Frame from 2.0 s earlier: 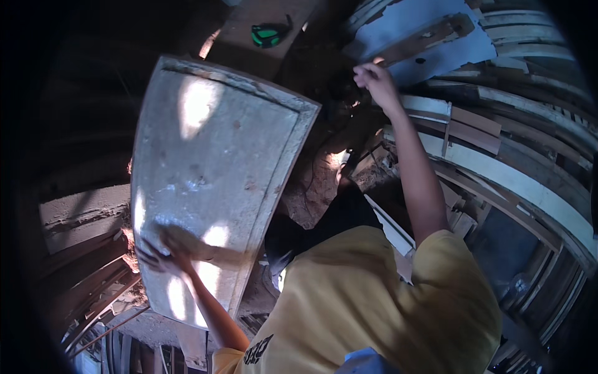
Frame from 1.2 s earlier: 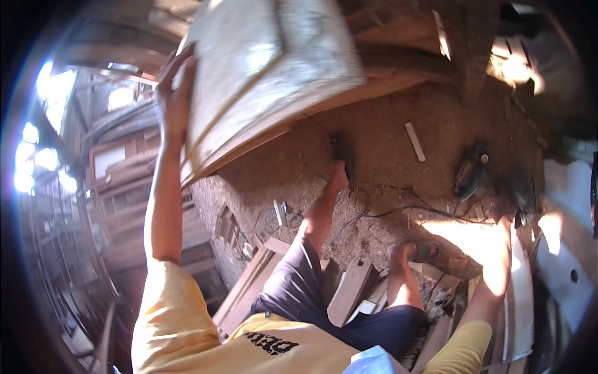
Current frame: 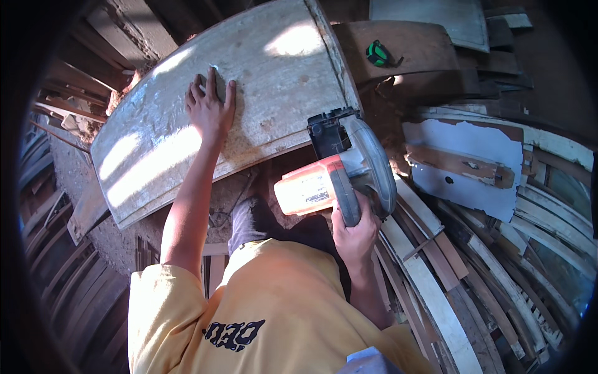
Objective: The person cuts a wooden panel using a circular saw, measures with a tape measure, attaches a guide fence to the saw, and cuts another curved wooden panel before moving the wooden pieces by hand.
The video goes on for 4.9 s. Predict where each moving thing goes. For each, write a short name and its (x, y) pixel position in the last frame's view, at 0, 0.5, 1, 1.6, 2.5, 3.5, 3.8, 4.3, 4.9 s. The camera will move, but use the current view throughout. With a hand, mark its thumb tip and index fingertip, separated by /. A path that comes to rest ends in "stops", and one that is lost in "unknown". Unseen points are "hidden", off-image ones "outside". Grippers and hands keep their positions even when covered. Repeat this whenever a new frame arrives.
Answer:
red circular saw: (338, 173) (336, 166) (336, 162) (333, 166) (381, 296) (402, 293) (417, 261) (391, 249) (377, 229)
white and brown wooden guide fence: (417, 213) (417, 213) (417, 213) (417, 213) (417, 213) (440, 170) (258, 83) (258, 67) (296, 59)
right hand: (337, 208)/(347, 190) (331, 200)/(343, 183) (333, 191)/(343, 174) (329, 199)/(340, 182) (359, 296)/(363, 298) (399, 297)/(403, 296) (420, 272)/(426, 267) (397, 263)/(399, 263) (373, 248)/(383, 242)

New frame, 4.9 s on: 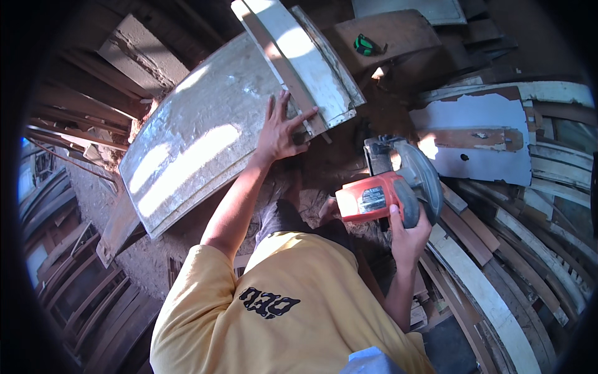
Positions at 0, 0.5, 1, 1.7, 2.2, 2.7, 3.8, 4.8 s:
red circular saw: (394, 189) (360, 161) (359, 151) (357, 145) (351, 129) (345, 114) (321, 65) (284, 23)
left hand: (306, 145)/(317, 108) (307, 144)/(317, 109) (311, 142)/(291, 94) (295, 114)/(286, 88) (301, 119)/(287, 88) stops
right hand: (394, 206)/(403, 200) (358, 179)/(368, 167) (355, 168)/(363, 157) (350, 160)/(358, 154) (340, 139)/(348, 133) (331, 123)/(341, 119) (303, 68)/(309, 64) (269, 17)/(278, 17)

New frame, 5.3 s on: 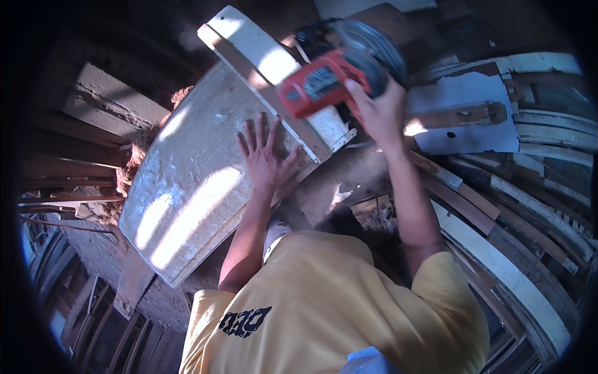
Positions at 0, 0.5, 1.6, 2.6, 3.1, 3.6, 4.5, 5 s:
red circular saw: (344, 73) (427, 183) (386, 126) hidden hidden hidden hidden hidden
white and brown wooden guide fence: (276, 79) (276, 79) (276, 79) (276, 79) (266, 74) (279, 77) (297, 78) (317, 45)
narrow painted wood offcut strip: hidden (329, 79) (329, 79) (199, 180) (120, 277) hidden hidden hidden
left hand: (299, 148)/(277, 118) (283, 109)/(260, 93) (285, 123)/(257, 102) (212, 188)/(209, 170) (123, 286)/(123, 279) (186, 241)/(174, 242) (232, 185)/(213, 171) (227, 191)/(210, 176)
right hand: (351, 81)/(356, 68) (433, 183)/(441, 176) (341, 131)/(339, 128) (294, 175)/(282, 190) (289, 122)/(291, 113) (337, 51)/(346, 39) (370, 119)/(373, 125) (380, 74)/(378, 75)

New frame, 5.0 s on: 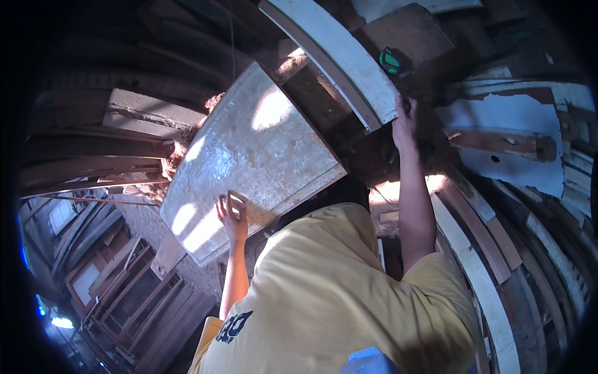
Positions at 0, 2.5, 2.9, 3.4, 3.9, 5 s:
white and brown wooden guide fence: (338, 58) (331, 52) (331, 52) (331, 52) (325, 62) (268, 141)
white painted wooden panel: hidden (176, 248) (219, 203) (250, 169) (238, 182) (238, 182)
left hand: (243, 206)/(228, 193) (195, 281)/(196, 276) (237, 254)/(240, 247) (239, 239)/(234, 244) (246, 198)/(223, 188) (290, 213)/(284, 186)
right hand: (402, 99)/(402, 98) (135, 231)/(130, 198) (179, 193)/(179, 167) (374, 73)/(401, 71) (383, 110)/(400, 97) (312, 191)/(326, 175)

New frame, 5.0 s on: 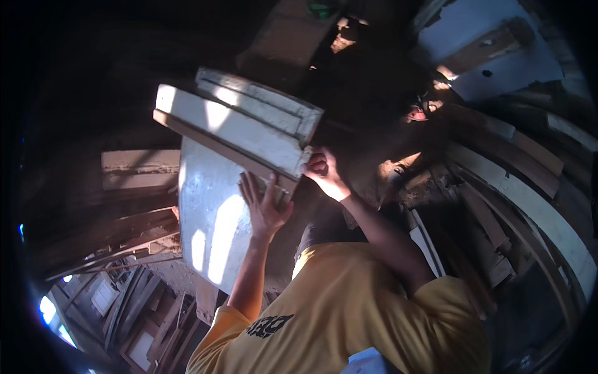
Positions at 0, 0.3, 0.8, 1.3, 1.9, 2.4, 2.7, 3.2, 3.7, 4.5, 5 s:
red circular saw: (419, 105) (419, 105) (401, 105) (424, 140) (327, 234) (278, 230) (268, 232) (259, 226) (246, 215) (230, 196) (216, 177)
white and brown wooden guide fence: (234, 136) (250, 98) stops
left hand: (291, 204)/(271, 176) (287, 207)/(254, 179) (295, 202)/(247, 170) (296, 196)/(262, 164) (248, 153)/(226, 141) (250, 150)/(226, 140) (250, 149)/(228, 139) unknown
right hand: (303, 170)/(311, 149) (384, 137)/(391, 127) (413, 111)/(412, 102) (437, 140)/(438, 129) (384, 198)/(391, 183) (345, 193)/(347, 177) (333, 195)/(336, 180) (326, 193)/(331, 181) (315, 186)/(314, 170) (283, 172)/(286, 160) (261, 158)/(261, 142)

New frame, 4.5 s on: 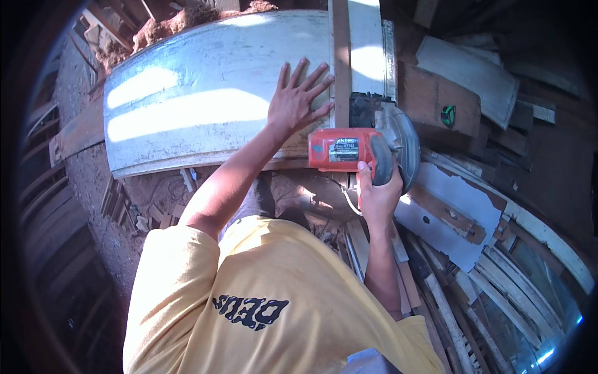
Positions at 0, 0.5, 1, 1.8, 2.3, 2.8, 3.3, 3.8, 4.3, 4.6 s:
red circular saw: (366, 146) (368, 119) (367, 90) (364, 41) (363, 10) (445, 153) (395, 213) (383, 182) (373, 172) (370, 174)
left hand: (332, 105)/(333, 75) (328, 108)/(332, 78) (327, 116)/(327, 79) (334, 109)/(333, 81) (335, 110)/(336, 81) (326, 105)/(325, 76) (306, 96)/(304, 68) (258, 83)/(250, 64) (257, 85)/(250, 65) (268, 86)/(263, 63)
right hand: (364, 163)/(372, 160) (366, 137)/(375, 130) (367, 107)/(376, 99) (369, 46)/(377, 42) (366, 8)/(372, 17) (445, 168)/(453, 165) (388, 210)/(394, 209) (374, 177)/(379, 175) (361, 173)/(365, 170) (355, 180)/(360, 178)

